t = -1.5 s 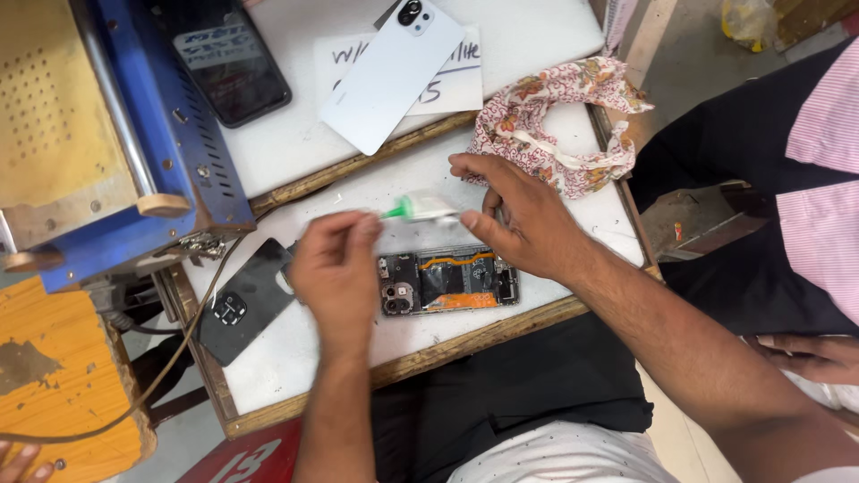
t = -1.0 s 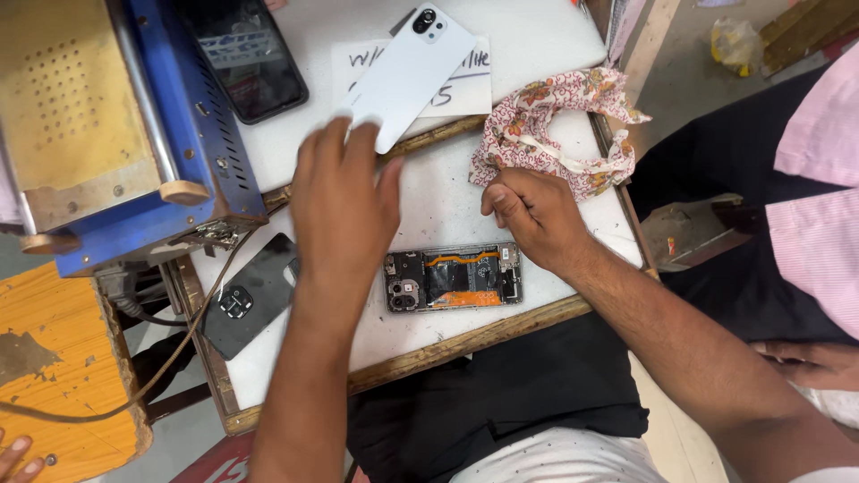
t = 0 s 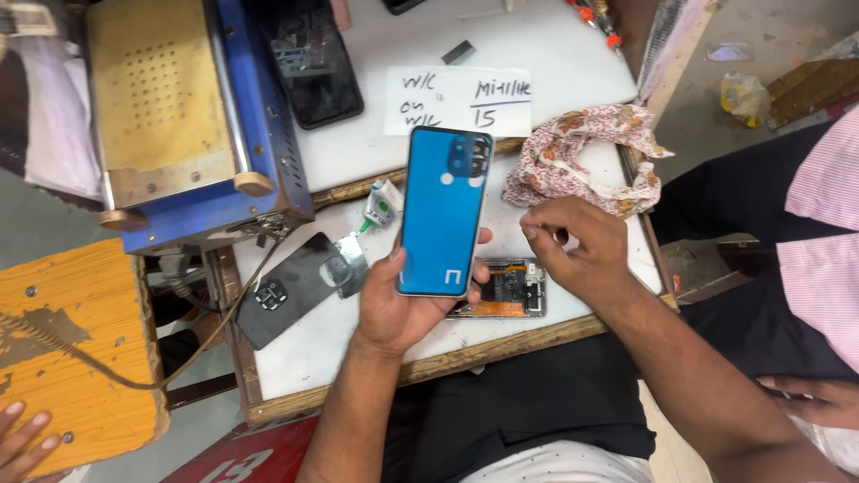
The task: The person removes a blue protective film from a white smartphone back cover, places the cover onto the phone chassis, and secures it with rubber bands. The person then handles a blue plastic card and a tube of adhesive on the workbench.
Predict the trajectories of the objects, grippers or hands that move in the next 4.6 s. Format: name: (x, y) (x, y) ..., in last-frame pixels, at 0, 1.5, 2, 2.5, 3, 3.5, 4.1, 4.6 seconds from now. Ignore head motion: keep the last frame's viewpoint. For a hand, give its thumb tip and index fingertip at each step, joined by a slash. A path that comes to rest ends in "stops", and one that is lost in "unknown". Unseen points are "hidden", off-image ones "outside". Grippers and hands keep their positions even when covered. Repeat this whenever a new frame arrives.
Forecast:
white smartphone back cover: (444, 212) (440, 217) (451, 223) (456, 219) (438, 210) (449, 215) (449, 211) (424, 215)
blue protective film: (444, 215) (440, 218) (450, 225) (456, 221) (437, 213) (448, 217) (449, 213) (425, 216)
left hand: (396, 245)/(455, 209) (412, 260)/(447, 208) (427, 271)/(457, 220) (435, 273)/(465, 217) (421, 264)/(446, 204) (431, 268)/(460, 212) (429, 268)/(458, 213) (425, 266)/(432, 204)
right hand: (527, 227)/(529, 221) (466, 308)/(470, 278) (481, 287)/(481, 281) (486, 282)/(485, 278) (485, 290)/(476, 267) (492, 278)/(484, 279) (493, 279)/(488, 280) (451, 312)/(453, 295)

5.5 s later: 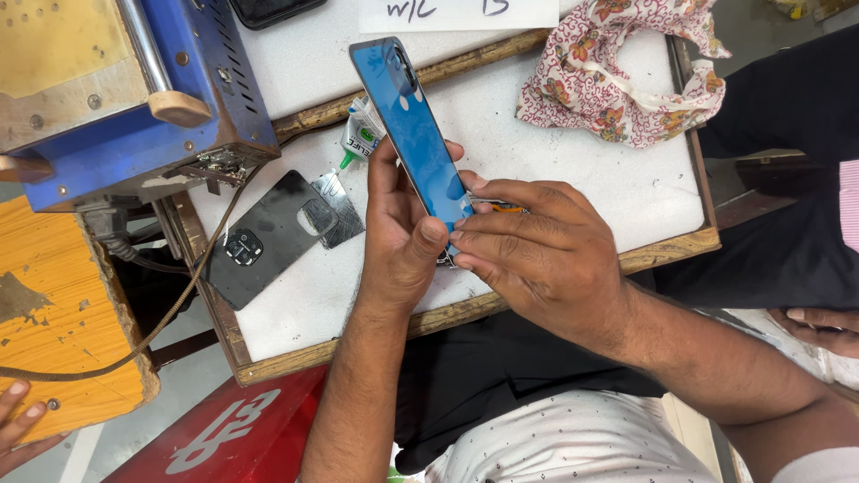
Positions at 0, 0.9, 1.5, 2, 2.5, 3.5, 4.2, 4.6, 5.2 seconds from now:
white smartphone back cover: (412, 142) (405, 140) (406, 145) (407, 143) (403, 143) (425, 151) (448, 156) (452, 166) (436, 167)
blue protective film: (413, 142) (409, 139) (410, 143) (412, 142) (408, 142) (432, 137) (547, 78) outside outside
left hand: (434, 228)/(415, 129) (432, 229)/(409, 129) (434, 233)/(406, 130) (436, 233)/(407, 131) (436, 231)/(407, 131) (418, 218)/(427, 131) (410, 207)/(464, 142) (393, 207)/(481, 160) (377, 208)/(467, 154)
right hand: (456, 266)/(461, 242) (457, 267)/(457, 240) (457, 271)/(459, 239) (457, 271)/(459, 241) (462, 268)/(459, 242) (493, 204)/(506, 199) (596, 98)/(595, 97) outside/(708, 4) outside

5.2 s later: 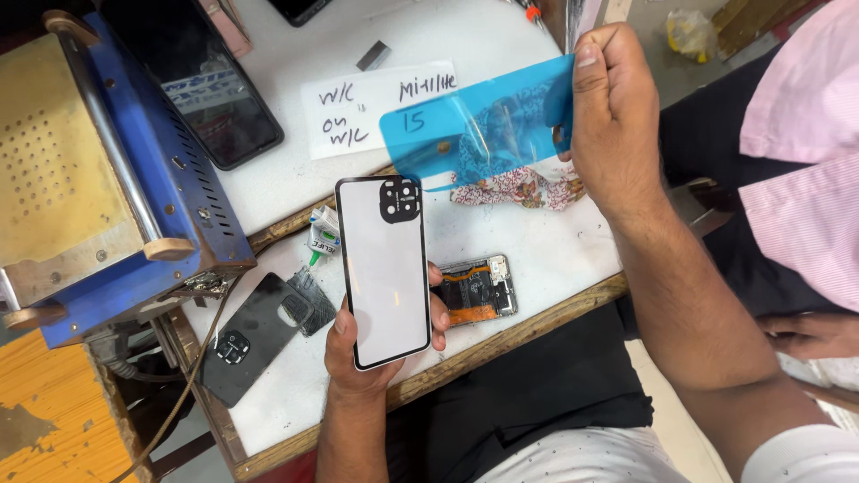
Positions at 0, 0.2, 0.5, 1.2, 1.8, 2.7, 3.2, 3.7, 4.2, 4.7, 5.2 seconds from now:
white smartphone back cover: (384, 271) (382, 273) (319, 299) outside (373, 466) (400, 425) (400, 423) (441, 372) (447, 379) (516, 386) (504, 358)
blue protective film: (481, 123) (480, 121) (466, 94) (369, 199) stops
open phone chassis: (467, 291) (467, 291) (467, 291) (467, 291) (454, 309) (438, 318) (452, 317) (455, 252) (456, 281) (447, 290) (447, 290)
left hand: (335, 317)/(411, 252) (334, 318)/(409, 254) (271, 357)/(344, 271) outside/(359, 444) outside/(393, 408) outside/(414, 380) outside/(410, 372) (463, 425)/(427, 386) (468, 433)/(433, 393) (539, 473)/(467, 393) (251, 397)/(216, 376)
right hand: (589, 53)/(573, 76) (589, 31)/(572, 59) (583, 11)/(556, 29) (560, 80)/(537, 67) (455, 341)/(417, 292) (440, 329)/(403, 289) (449, 314)/(417, 267) (470, 267)/(452, 225) (500, 296)/(488, 262) (533, 440)/(538, 277) (523, 386)/(496, 245)

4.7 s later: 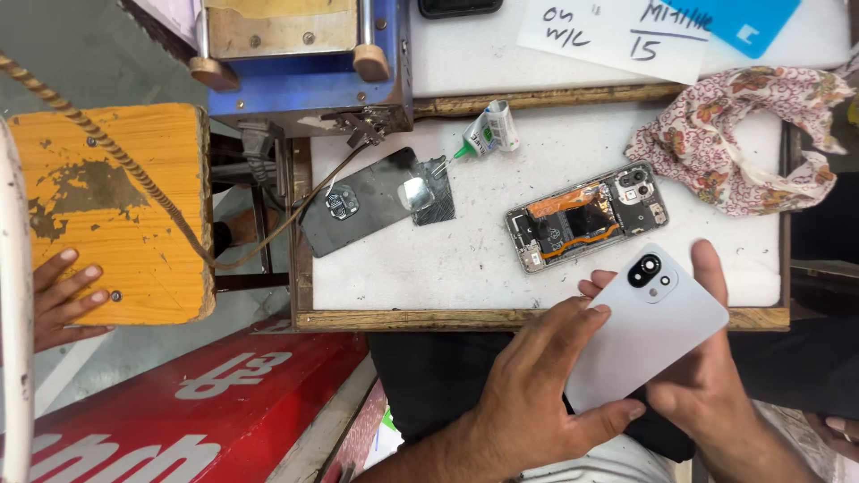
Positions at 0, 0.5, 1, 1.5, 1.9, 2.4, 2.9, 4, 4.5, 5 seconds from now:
white smartphone back cover: (644, 330) (629, 304) (626, 310) (621, 311) (614, 323) (491, 208) (489, 245) (570, 250) (565, 254) (568, 258)
small square camera lens cover: (342, 203) (351, 205) (384, 235) (433, 243) stops
left hand: (633, 416)/(593, 315) (354, 237)/(336, 201) (372, 232)/(374, 217) (379, 257)/(372, 237) (592, 410)/(571, 324) (506, 272)/(481, 217) (512, 308)/(483, 248) (555, 297)/(549, 254) (551, 300)/(548, 258) (554, 303)/(548, 264)
right hand: (653, 381)/(705, 244) (657, 331)/(663, 199) (659, 334)/(653, 203) (647, 339)/(645, 204) (629, 375)/(653, 222) (679, 236)/(728, 173) (674, 240)/(690, 201) (675, 232)/(666, 216) (672, 233)/(661, 215) (665, 235)/(656, 218)

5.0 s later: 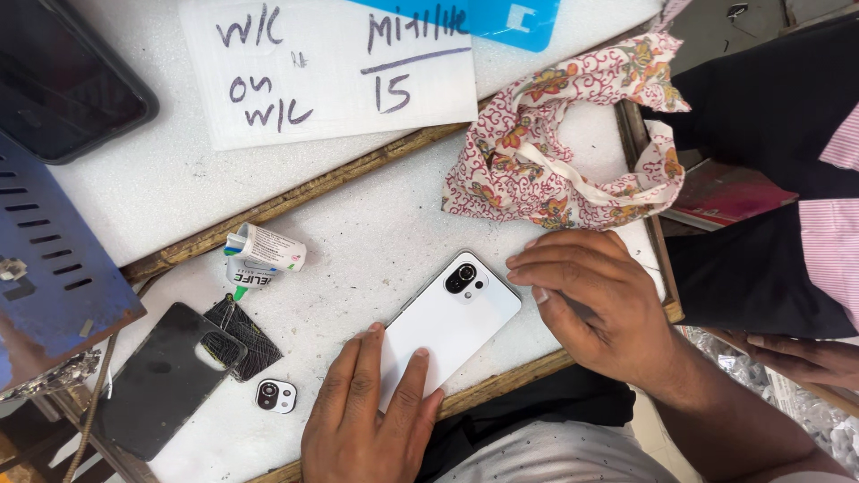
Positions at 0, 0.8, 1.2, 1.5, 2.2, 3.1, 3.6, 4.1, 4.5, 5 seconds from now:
white smartphone back cover: (444, 329) (453, 310) (446, 315) (441, 325) (442, 321) (443, 315) (441, 316) (441, 315) stops
left hand: (442, 398)/(421, 355) (421, 371)/(423, 339) (418, 378)/(419, 342) (440, 394)/(422, 349) (441, 399)/(424, 356) (441, 390)/(422, 349) (441, 384)/(426, 340) (442, 389)/(425, 344) (441, 383)/(426, 340) (440, 385)/(422, 335)
right hand: (536, 292)/(518, 276) (548, 273)/(534, 260) (532, 275)/(517, 261) (525, 292)/(502, 279) (521, 297)/(492, 281) (528, 286)/(506, 270) (509, 298)/(493, 275) (506, 295)/(492, 273) (501, 294)/(492, 273) (492, 311)/(490, 272)

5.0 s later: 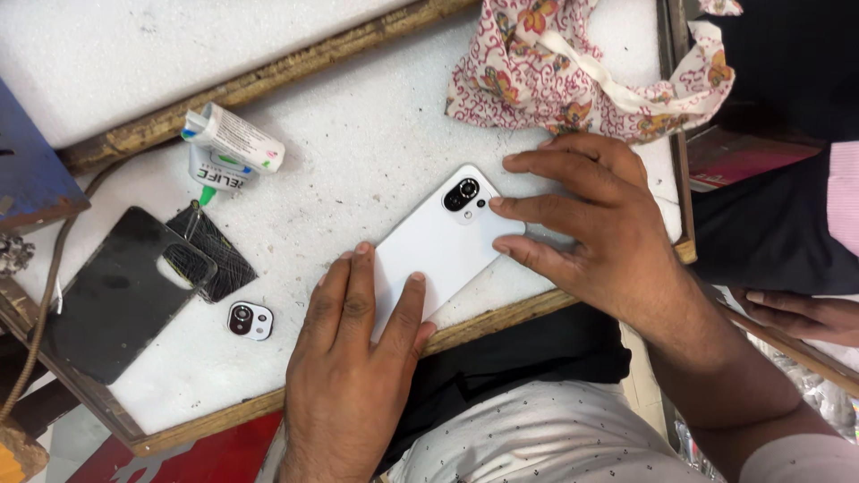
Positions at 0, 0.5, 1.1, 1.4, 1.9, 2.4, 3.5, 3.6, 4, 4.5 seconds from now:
white smartphone back cover: (440, 250) (436, 249) (419, 266) (419, 270) (414, 281) (432, 269) (457, 343) (463, 354) (480, 395) (497, 412)
left hand: (434, 332)/(417, 278) (413, 333)/(398, 284) (361, 358)/(361, 328) (362, 362)/(363, 329) (412, 363)/(339, 312) (409, 356)/(338, 285) (405, 357)/(392, 348) (411, 366)/(397, 357) (442, 395)/(439, 377) (474, 420)/(455, 406)
right hand: (497, 255)/(500, 209) (494, 264)/(499, 210) (468, 295)/(438, 222) (447, 329)/(397, 258) (441, 336)/(390, 265) (493, 283)/(442, 213) (536, 339)/(505, 248) (546, 350)/(506, 266) (545, 376)/(488, 314) (515, 433)/(504, 376)

